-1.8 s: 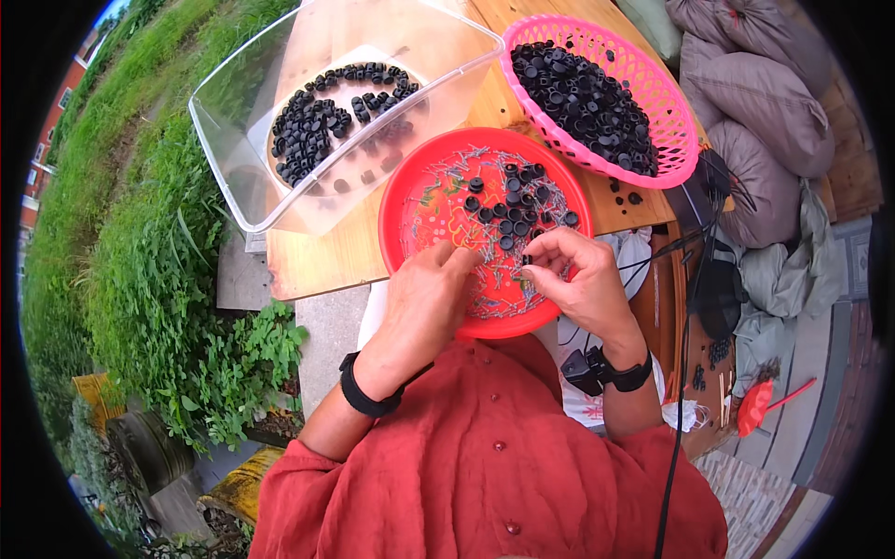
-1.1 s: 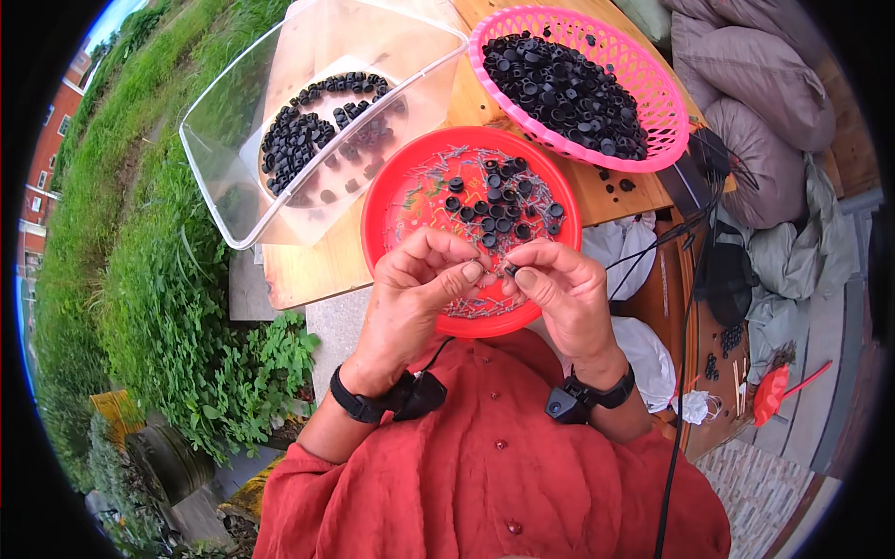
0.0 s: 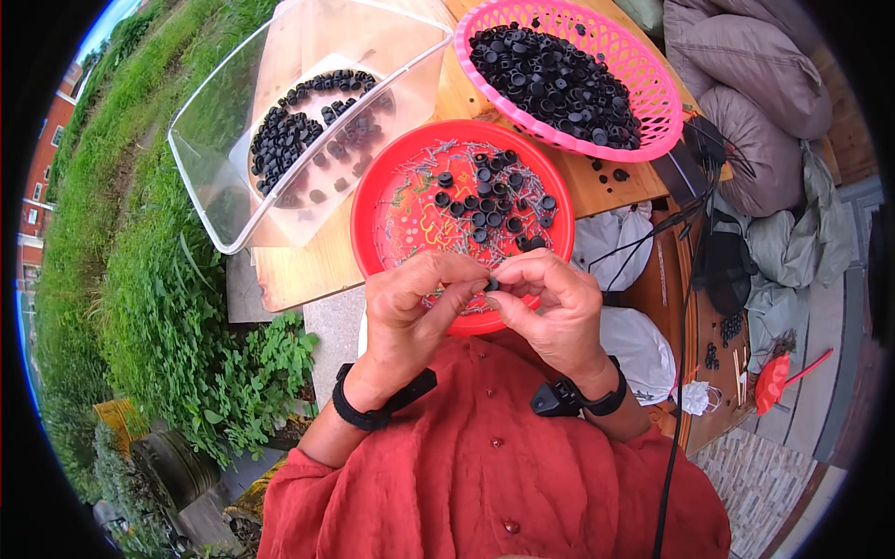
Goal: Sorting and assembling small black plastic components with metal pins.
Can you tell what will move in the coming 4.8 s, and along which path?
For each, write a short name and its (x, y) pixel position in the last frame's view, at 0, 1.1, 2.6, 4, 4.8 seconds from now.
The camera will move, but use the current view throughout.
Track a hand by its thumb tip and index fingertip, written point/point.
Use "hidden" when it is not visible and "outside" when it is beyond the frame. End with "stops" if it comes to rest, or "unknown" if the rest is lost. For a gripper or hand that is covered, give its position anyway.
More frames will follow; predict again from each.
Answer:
small black plastic hub: (491, 285) (498, 280) (510, 267) (486, 285) (488, 285)
round black plastic cap: hidden hidden (481, 264) (481, 285) (483, 286)
thin metal pin: (482, 285) (491, 280) (498, 267) hidden hidden
left hand: (470, 283)/(478, 274) (481, 284)/(481, 272) (486, 282)/(484, 239) (474, 294)/(454, 223) (476, 294)/(456, 226)
right hand: (491, 295)/(498, 280) (504, 288)/(503, 268) (514, 278)/(514, 260) (492, 292)/(497, 277) (503, 283)/(507, 275)

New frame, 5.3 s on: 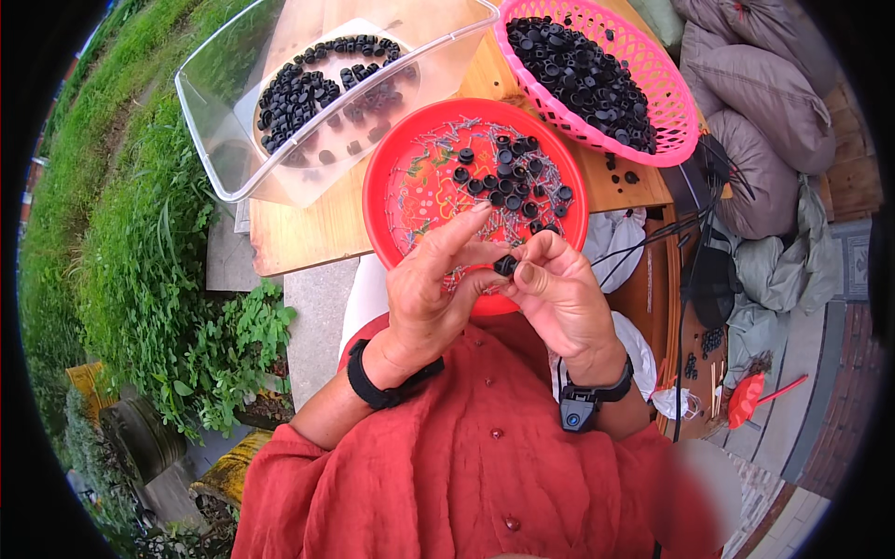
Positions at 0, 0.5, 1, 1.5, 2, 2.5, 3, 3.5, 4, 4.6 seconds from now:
small black plastic hub: (508, 266) (508, 272) (374, 173) hidden hidden hidden hidden hidden hidden hidden
round black plastic cap: (502, 266) (502, 272) (372, 172) hidden hidden hidden hidden hidden hidden hidden
round black plastic cap: hidden hidden (535, 208) (523, 214) (512, 219) (508, 229) (500, 241) stops
small black plastic hub: (564, 193) (564, 193) (564, 193) (564, 193) (564, 193) (564, 193) (543, 208) (522, 223) (510, 247) (539, 242)
thin metal pin: hidden hidden hidden hidden hidden (473, 219) (449, 215) (498, 228) (503, 243) hidden
left hand: (486, 273)/(485, 206) (483, 273)/(491, 219) (390, 195)/(366, 157) (376, 167)/(366, 137) (452, 229)/(448, 220) (464, 226)/(465, 213) (436, 219)/(434, 216) (481, 238)/(489, 226) (496, 251)/(500, 219) (483, 249)/(493, 223)
right hand: (523, 265)/(531, 254) (518, 273)/(530, 260) (545, 244)/(536, 230) (505, 219)/(504, 199) (517, 221)/(513, 208) (505, 245)/(509, 219) (556, 204)/(552, 187) (523, 235)/(525, 217) (517, 255)/(516, 237) (543, 247)/(540, 228)

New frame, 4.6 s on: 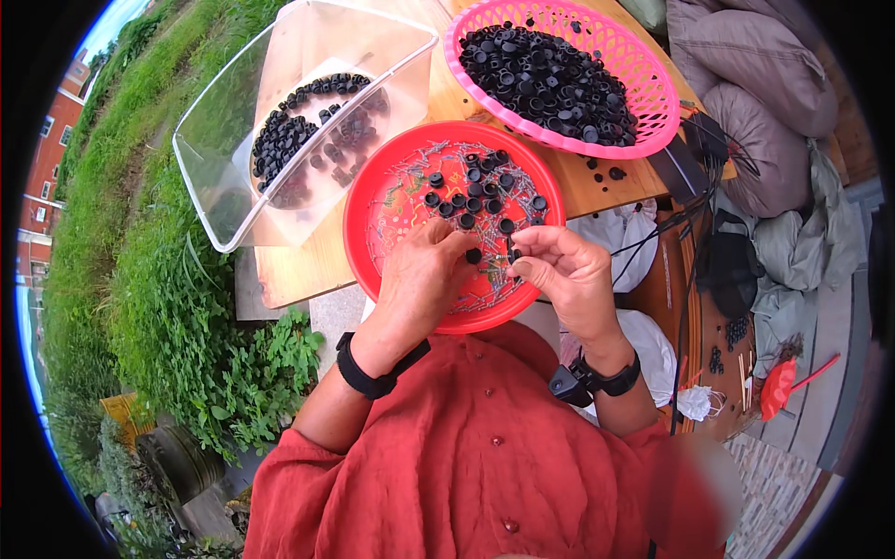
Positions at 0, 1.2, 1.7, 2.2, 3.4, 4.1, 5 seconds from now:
round black plastic cap: (473, 256) (467, 260) (471, 260) (472, 267) (480, 270) (490, 269) hidden
small black plastic hub: (515, 256) (463, 260) (467, 260) (468, 268) (476, 271) (483, 270) hidden
left hand: (465, 267)/(472, 241) (460, 270)/(459, 249) (466, 269)/(460, 252) (466, 277)/(470, 251) (475, 280)/(478, 256) (494, 294)/(481, 258) (425, 264)/(428, 234)
right hand: (518, 261)/(514, 242) (478, 265)/(477, 253) (488, 261)/(487, 243) (483, 273)/(491, 246) (491, 277)/(499, 249) (496, 282)/(506, 245) (493, 271)/(488, 256)

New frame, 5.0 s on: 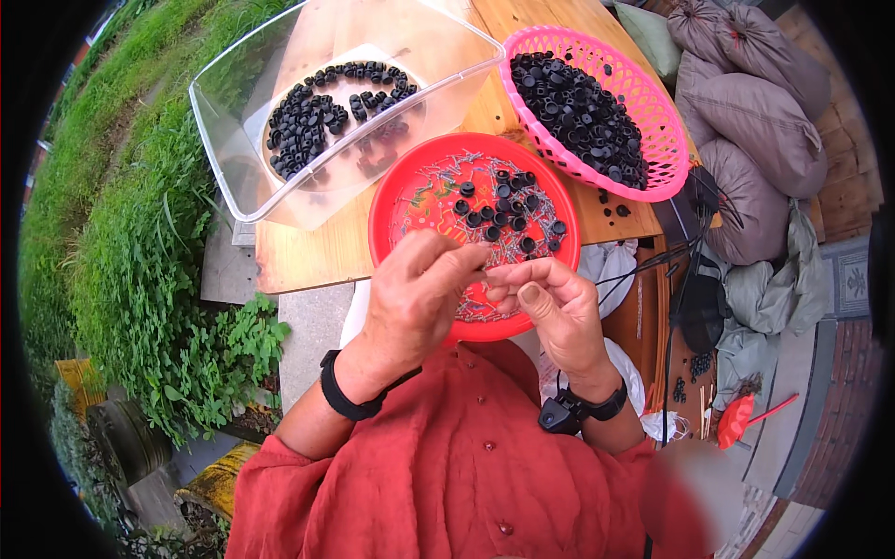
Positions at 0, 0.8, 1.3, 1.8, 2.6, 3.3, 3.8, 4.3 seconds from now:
thin metal pin: hidden hidden hidden (464, 237) (473, 257) (494, 265) (507, 267) (509, 275)
left hand: (457, 270)/(472, 241) (449, 269)/(448, 245) (455, 241)/(454, 241) (463, 238)/(457, 241) (461, 258)/(462, 249) (479, 257)/(483, 249) (493, 271)/(497, 255) (491, 280)/(501, 269)
right hand: (520, 285)/(515, 270) (513, 266)/(517, 255) (546, 237)/(548, 227) (554, 238)/(558, 227) (552, 255)/(554, 241) (508, 281)/(508, 267) (518, 282)/(523, 271) (519, 285)/(523, 268)

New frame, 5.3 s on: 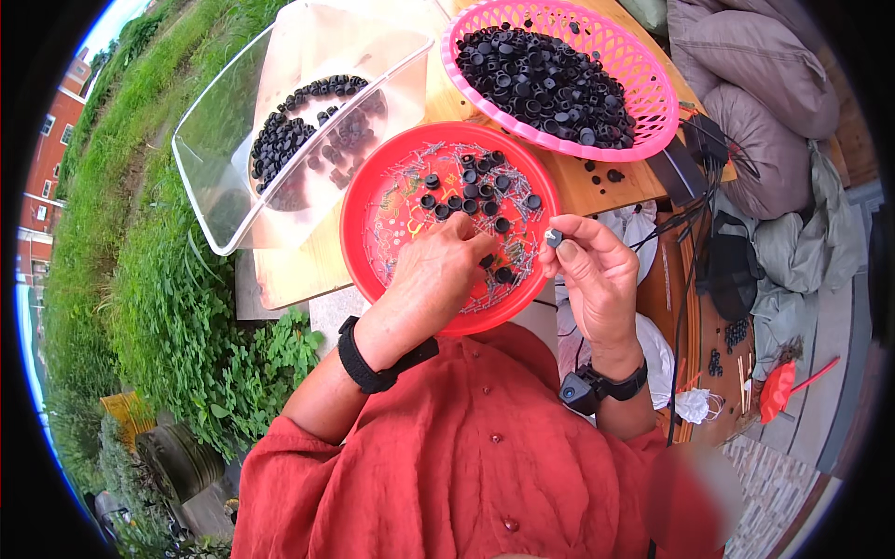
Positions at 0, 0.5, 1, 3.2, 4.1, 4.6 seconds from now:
small black plastic hub: (554, 238) (492, 263) (461, 276) (453, 291) (461, 288) (368, 242)
thin metal pin: (481, 263) (482, 262) (454, 275) hidden hidden hidden
round black plastic cap: (487, 260) (454, 254) (433, 275) (428, 296) (438, 291) (326, 249)
left hand: (477, 274)/(487, 249) (442, 255)/(454, 243) (430, 277)/(446, 258) (452, 306)/(449, 278) (471, 312)/(449, 275) (368, 257)/(351, 233)
right hand: (562, 247)/(554, 220) (499, 276)/(496, 249) (470, 285)/(466, 267) (459, 294)/(459, 274) (461, 293)/(460, 271) (447, 288)/(437, 263)

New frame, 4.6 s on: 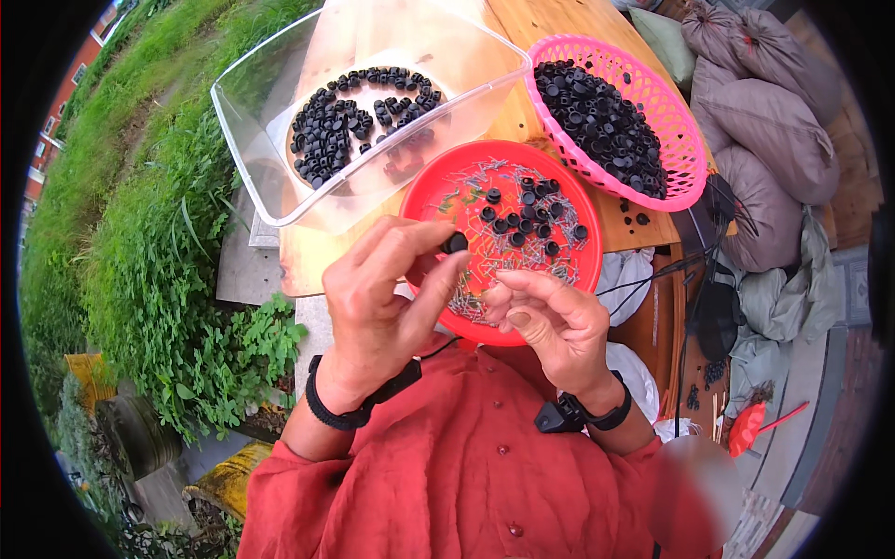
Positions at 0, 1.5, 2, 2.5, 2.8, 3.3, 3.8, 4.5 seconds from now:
small black plastic hub: hidden hidden hidden hidden (525, 258) (556, 247) (545, 257) (526, 266)
round black plastic cap: hidden hidden hidden hidden (499, 233) (517, 268) (517, 268) hidden
thin metal pin: hidden hidden hidden hidden hidden hidden (493, 252) (513, 267)
left hand: (449, 259)/(443, 231) (480, 288)/(486, 271) (515, 256)/(521, 230) (513, 259)/(518, 249) (494, 238)/(495, 228) (476, 294)/(476, 273) (487, 260)/(488, 251) (502, 274)/(504, 267)
right hand: (516, 300)/(509, 275) (522, 232)/(508, 220) (533, 254)/(529, 244) (524, 265)/(528, 250) (530, 260)/(530, 246) (561, 249)/(555, 234) (547, 265)/(539, 243) (519, 279)/(536, 260)

